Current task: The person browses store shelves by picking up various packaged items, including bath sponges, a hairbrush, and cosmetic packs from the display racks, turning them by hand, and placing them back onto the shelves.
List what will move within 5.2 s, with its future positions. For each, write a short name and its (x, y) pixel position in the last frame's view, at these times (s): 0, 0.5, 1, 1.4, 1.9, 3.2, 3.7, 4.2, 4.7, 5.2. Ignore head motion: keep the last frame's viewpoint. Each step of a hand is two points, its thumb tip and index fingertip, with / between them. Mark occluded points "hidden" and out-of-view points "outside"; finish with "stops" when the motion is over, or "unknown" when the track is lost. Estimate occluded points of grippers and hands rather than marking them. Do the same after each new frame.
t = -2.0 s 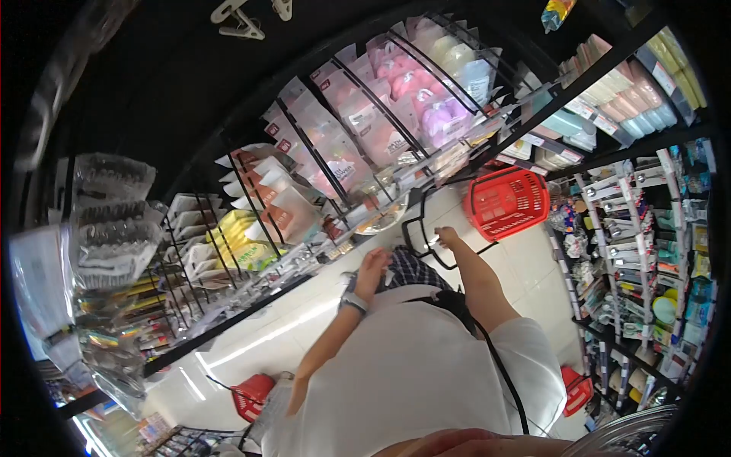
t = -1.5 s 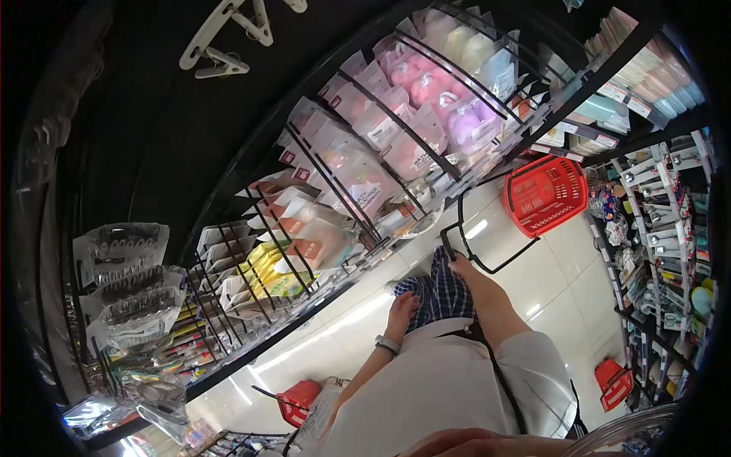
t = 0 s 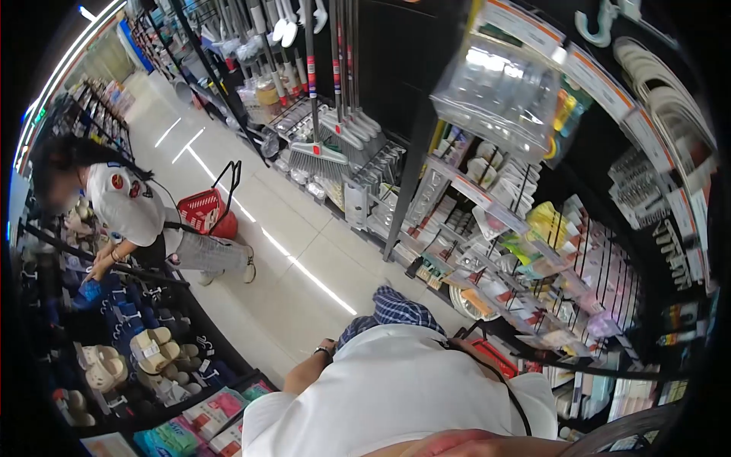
red wheeled shopping basket: (498, 359) (476, 336) (462, 343) (457, 352) (442, 350) (493, 361) (498, 364) (505, 360) (498, 358) (498, 358)
wooden brush on a white card: hidden hidden hidden hidden hidden (483, 181) (478, 185) (469, 194) (454, 215) (455, 219)
left hand: (337, 342)/(336, 343) (317, 323)/(315, 323) (320, 255)/(320, 253) (317, 252)/(319, 250) (308, 244)/(311, 243) (462, 214)/(462, 205) (477, 192)/(469, 176) (462, 194)/(462, 194) (456, 197)/(453, 199) (453, 203)/(455, 203)
right hand: (445, 337)/(446, 343) (427, 314)/(428, 323) (409, 309)/(409, 320) (381, 328)/(378, 335) (361, 326)/(359, 337) (430, 335)/(426, 343) (440, 335)/(436, 341) (454, 322)/(450, 326) (459, 294)/(455, 295) (459, 289)/(455, 289)

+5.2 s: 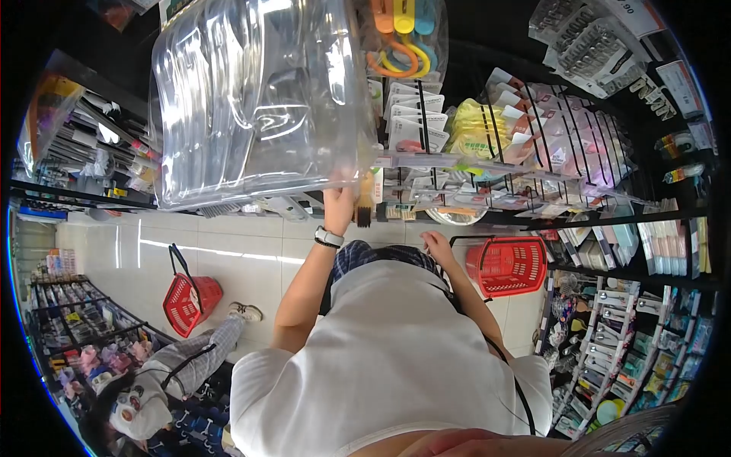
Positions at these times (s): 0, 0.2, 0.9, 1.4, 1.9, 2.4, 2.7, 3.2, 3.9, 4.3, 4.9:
wooden brush on a white card: (365, 192) (370, 199) (385, 209) (389, 220) (376, 214) (371, 216) (372, 221) (376, 230) (374, 219) (374, 208) hidden
left hand: (352, 177)/(356, 174) (355, 183)/(362, 181) (363, 194)/(373, 189) (368, 197)/(391, 196) (372, 201)/(362, 197) (361, 199)/(356, 197) (353, 200)/(356, 200) (356, 208)/(369, 202) (360, 216)/(377, 213) (362, 210)/(368, 207) (362, 201)/(363, 198)
right hand: (425, 235)/(422, 236) (420, 227)/(416, 231) (395, 241)/(386, 244) (410, 233)/(387, 249) (398, 233)/(394, 239) (394, 239)/(391, 233) (395, 247)/(390, 231) (403, 241)/(387, 232) (385, 249)/(378, 232) (380, 241)/(381, 219) (374, 230)/(379, 211)

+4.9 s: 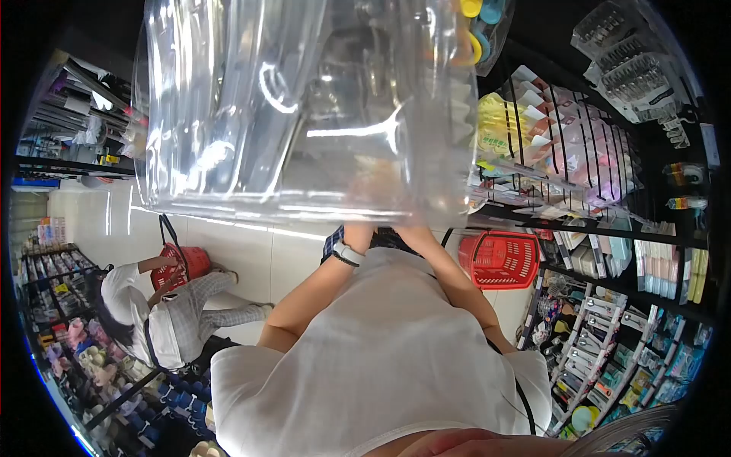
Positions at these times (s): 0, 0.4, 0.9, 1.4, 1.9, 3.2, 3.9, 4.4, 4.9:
white card pack with pink item: (432, 127) (432, 127) (432, 127) (432, 127) (432, 127) (416, 165) (416, 207) (414, 213) (411, 214)
left hand: (372, 187)/(372, 182) (371, 179)/(378, 175) (379, 174)/(379, 169) (372, 141)/(373, 139) (367, 170)/(368, 162) (358, 177)/(364, 170) (397, 196)/(403, 190) (394, 204)/(400, 201) (392, 199)/(400, 194)
right hand: (382, 218)/(388, 198) (384, 211)/(393, 193) (399, 208)/(400, 202) (424, 213)/(422, 210) (434, 204)/(432, 199) (429, 169)/(426, 171) (429, 220)/(428, 230) (443, 216)/(435, 223) (444, 191)/(449, 173)

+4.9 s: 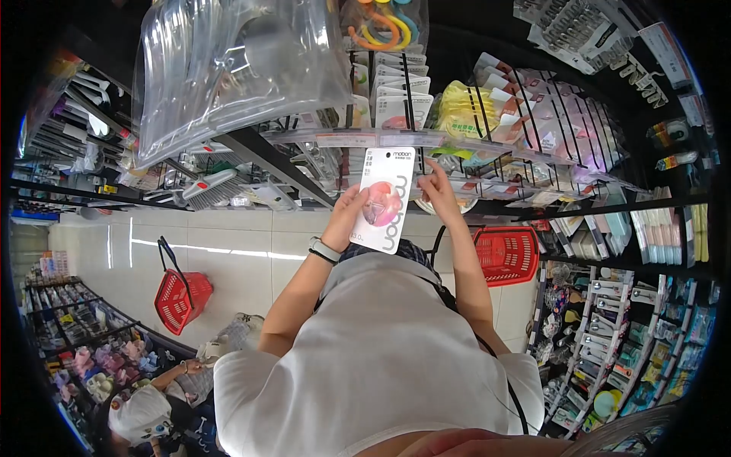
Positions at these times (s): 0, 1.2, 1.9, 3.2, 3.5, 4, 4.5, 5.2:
white card pack with pink item: (384, 200) (373, 182) (371, 177) hidden hidden hidden hidden hidden
white card pack with pink item: (401, 117) (399, 114) (402, 155) (428, 198) (427, 201) (422, 213) (419, 205) hidden
left hand: (367, 191)/(375, 187) (358, 180)/(361, 172) (350, 174)/(352, 169) (368, 162)/(373, 158) (372, 165)/(377, 160) (387, 156)/(385, 158) (394, 142)/(389, 129) (337, 197)/(336, 189)
right hand: (420, 181)/(424, 164) (411, 149)/(416, 158) (416, 156)/(416, 159) (439, 232)/(436, 235) (436, 237)/(434, 242) (426, 244)/(423, 247) (426, 239)/(423, 243) (423, 176)/(421, 181)

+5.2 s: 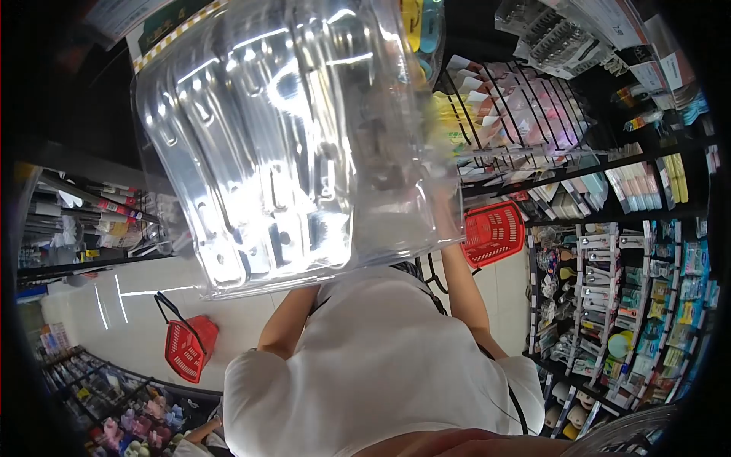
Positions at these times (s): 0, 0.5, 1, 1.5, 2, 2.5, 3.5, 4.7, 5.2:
yellow-green pouch: hidden hidden hidden hidden (441, 139) (449, 167) (419, 226) (385, 234) (396, 223)
yellow-green pouch: hidden hidden hidden hidden hidden hidden (448, 138) (442, 135) (460, 175)
right hand: (422, 190)/(420, 194) (413, 168)/(414, 170) (403, 157)/(404, 160) (445, 155)/(460, 160) (437, 156)/(444, 155) (457, 166)/(457, 159) (447, 209)/(441, 202) (439, 146)/(441, 140) (464, 178)/(461, 173)

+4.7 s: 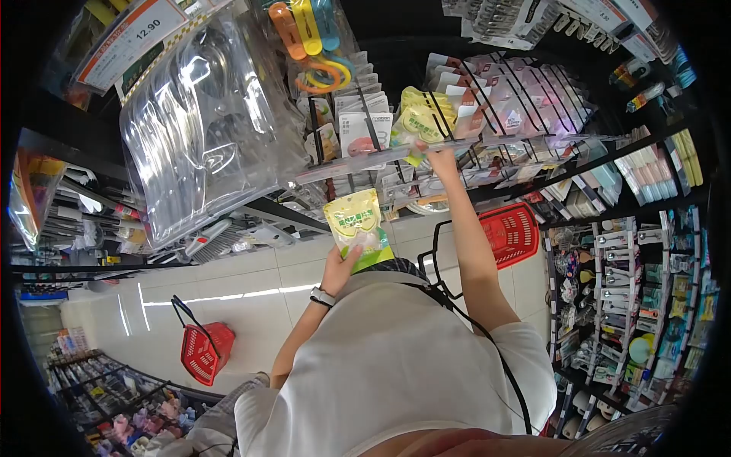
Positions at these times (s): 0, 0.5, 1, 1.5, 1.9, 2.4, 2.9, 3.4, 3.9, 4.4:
yellow-green pouch: (359, 230) (370, 219) (408, 188) (430, 171) (430, 168) (436, 166) (439, 166) (442, 165) (436, 158) (429, 142)
yellow-green pouch: (418, 131) (436, 170) (458, 207) (451, 213) (448, 216) (445, 216) (447, 215) (446, 212) (444, 210) (443, 200)
left hand: (360, 249)/(359, 239) (368, 237)/(366, 229) (399, 204)/(396, 198) (422, 182)/(415, 179) (421, 182)/(416, 181) (428, 180)/(423, 179) (431, 181)/(425, 183) (434, 179)/(427, 181) (431, 175)/(426, 176) (424, 157)/(417, 155)
right hand: (419, 144)/(424, 138) (445, 173)/(443, 169) (464, 213)/(461, 209) (458, 217)/(455, 215) (455, 220)/(453, 217) (451, 220)/(450, 217) (453, 218)/(450, 214) (451, 216)/(449, 213) (449, 213)/(447, 210) (449, 208)/(447, 205)

